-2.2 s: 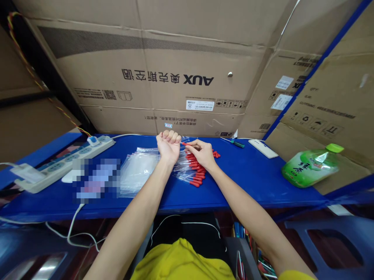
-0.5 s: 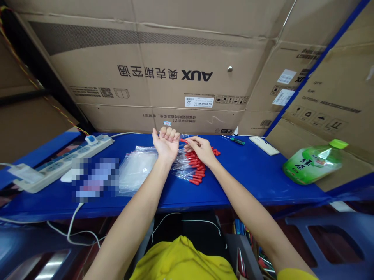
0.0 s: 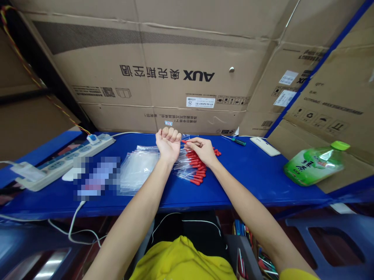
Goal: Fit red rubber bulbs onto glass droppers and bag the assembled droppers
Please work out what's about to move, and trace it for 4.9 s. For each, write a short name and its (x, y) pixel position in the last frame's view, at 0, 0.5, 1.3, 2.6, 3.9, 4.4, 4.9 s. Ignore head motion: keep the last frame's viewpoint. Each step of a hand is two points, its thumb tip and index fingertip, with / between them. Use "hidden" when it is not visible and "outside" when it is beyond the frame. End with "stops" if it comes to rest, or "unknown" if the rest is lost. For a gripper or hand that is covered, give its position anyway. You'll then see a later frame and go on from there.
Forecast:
left hand: (162, 127)/(164, 139) (163, 127)/(165, 139) (165, 128)/(167, 139) (185, 144)/(185, 148) (189, 141)/(188, 147) (187, 140)/(187, 146) (182, 144)/(184, 144)
right hand: (187, 144)/(186, 143) (186, 144)/(187, 143) (186, 144)/(187, 144) (204, 136)/(200, 141) (200, 142)/(196, 141) (199, 142)/(195, 138) (221, 135)/(217, 133)

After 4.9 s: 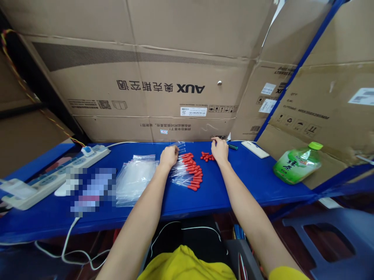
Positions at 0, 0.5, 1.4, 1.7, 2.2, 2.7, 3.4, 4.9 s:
red rubber bulb: hidden hidden hidden (206, 153) (207, 153) (196, 143) (192, 145) (194, 148)
clear glass dropper tube: hidden hidden (179, 146) (181, 144) (181, 143) (186, 143) (186, 146) (187, 149)
left hand: (178, 152)/(180, 152) (176, 154)/(178, 155) (176, 151)/(179, 149) (180, 146)/(180, 149) (184, 146)/(184, 148) (189, 146)/(190, 150) (190, 146)/(191, 152) (190, 149)/(189, 156)
right hand: (214, 141)/(211, 139) (214, 142)/(210, 141) (214, 142)/(210, 144) (202, 155)/(206, 153) (207, 158)/(208, 157) (195, 145)/(196, 142) (192, 146)/(194, 145) (196, 148)/(196, 146)

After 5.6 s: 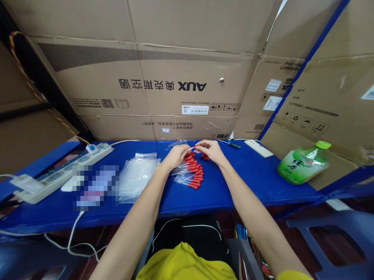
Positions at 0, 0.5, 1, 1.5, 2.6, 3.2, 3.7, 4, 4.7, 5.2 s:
red rubber bulb: (193, 148) (193, 149) (193, 149) (192, 148) (188, 153) (188, 153) (188, 153) (188, 153) (188, 153) hidden
clear glass dropper tube: (187, 149) (186, 150) (186, 150) (185, 150) (179, 157) (179, 157) (179, 157) (179, 157) hidden hidden
red rubber bulb: hidden hidden hidden hidden hidden (206, 152) (206, 151) (206, 151) (203, 145) (195, 145)
left hand: (190, 149)/(190, 155) (191, 149)/(190, 155) (192, 150)/(190, 156) (191, 149)/(191, 153) (182, 150)/(182, 153) (176, 154)/(178, 153) (177, 154)/(179, 153) (176, 154)/(178, 155) (178, 147)/(181, 147) (191, 146)/(191, 150)
right hand: (195, 148)/(196, 146) (195, 149)/(195, 147) (194, 150)/(194, 148) (194, 149)/(193, 146) (194, 149)/(192, 150) (207, 148)/(207, 148) (206, 153)/(205, 152) (208, 151)/(207, 152) (205, 146)/(205, 146) (195, 147)/(197, 146)

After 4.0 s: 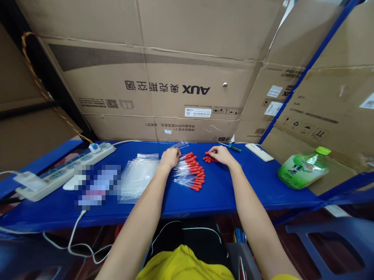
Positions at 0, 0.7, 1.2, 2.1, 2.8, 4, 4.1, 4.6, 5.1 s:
red rubber bulb: (207, 153) (205, 147) (197, 147) (197, 147) (198, 148) (199, 147) (199, 148) (197, 149) (196, 150)
clear glass dropper tube: (181, 146) (182, 145) (189, 146) (189, 147) stops
left hand: (178, 155)/(180, 156) (180, 149)/(182, 149) (193, 148)/(193, 152) stops
right hand: (209, 154)/(208, 155) (207, 149)/(206, 149) (197, 149)/(200, 148) (197, 150)/(196, 148) stops

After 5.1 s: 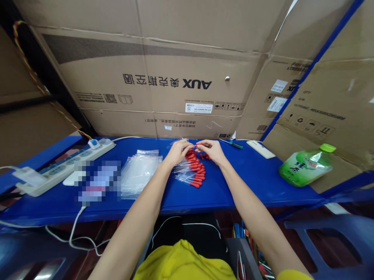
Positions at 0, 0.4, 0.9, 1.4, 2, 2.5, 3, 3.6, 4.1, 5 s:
red rubber bulb: (196, 146) (197, 145) (198, 144) (198, 145) (195, 147) (195, 146) (191, 148) (190, 151) stops
clear glass dropper tube: (189, 146) (190, 146) (190, 145) (191, 146) (189, 147) (188, 147) (185, 151) (181, 155) stops
left hand: (193, 146)/(195, 149) (193, 145)/(195, 148) (193, 145)/(194, 147) (193, 145)/(195, 149) (194, 147)/(194, 152) (192, 146)/(193, 147) (190, 144)/(190, 146) (182, 146)/(181, 149) (176, 148)/(177, 148) (181, 150)/(183, 151)
right hand: (197, 147)/(196, 145) (196, 147)/(195, 145) (200, 144)/(198, 142) (199, 146)/(197, 144) (197, 148)/(196, 147) (196, 149)/(196, 144) (196, 148)/(194, 146) (204, 144)/(202, 146) (213, 148)/(212, 149) (217, 155)/(214, 151)

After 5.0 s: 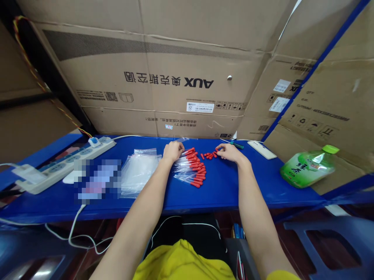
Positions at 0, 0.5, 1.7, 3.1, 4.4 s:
red rubber bulb: (216, 152) (218, 152) (201, 140) (199, 141) (186, 146)
clear glass dropper tube: (182, 142) (181, 141) (193, 139) (191, 141) (180, 143)
left hand: (182, 150)/(184, 151) (177, 146)/(180, 142) (195, 143)/(198, 143) (195, 144)/(198, 144) (164, 131)/(167, 143)
right hand: (218, 154)/(215, 151) (219, 153)/(216, 152) (201, 142)/(200, 141) (198, 145)/(198, 143) (188, 149)/(189, 148)

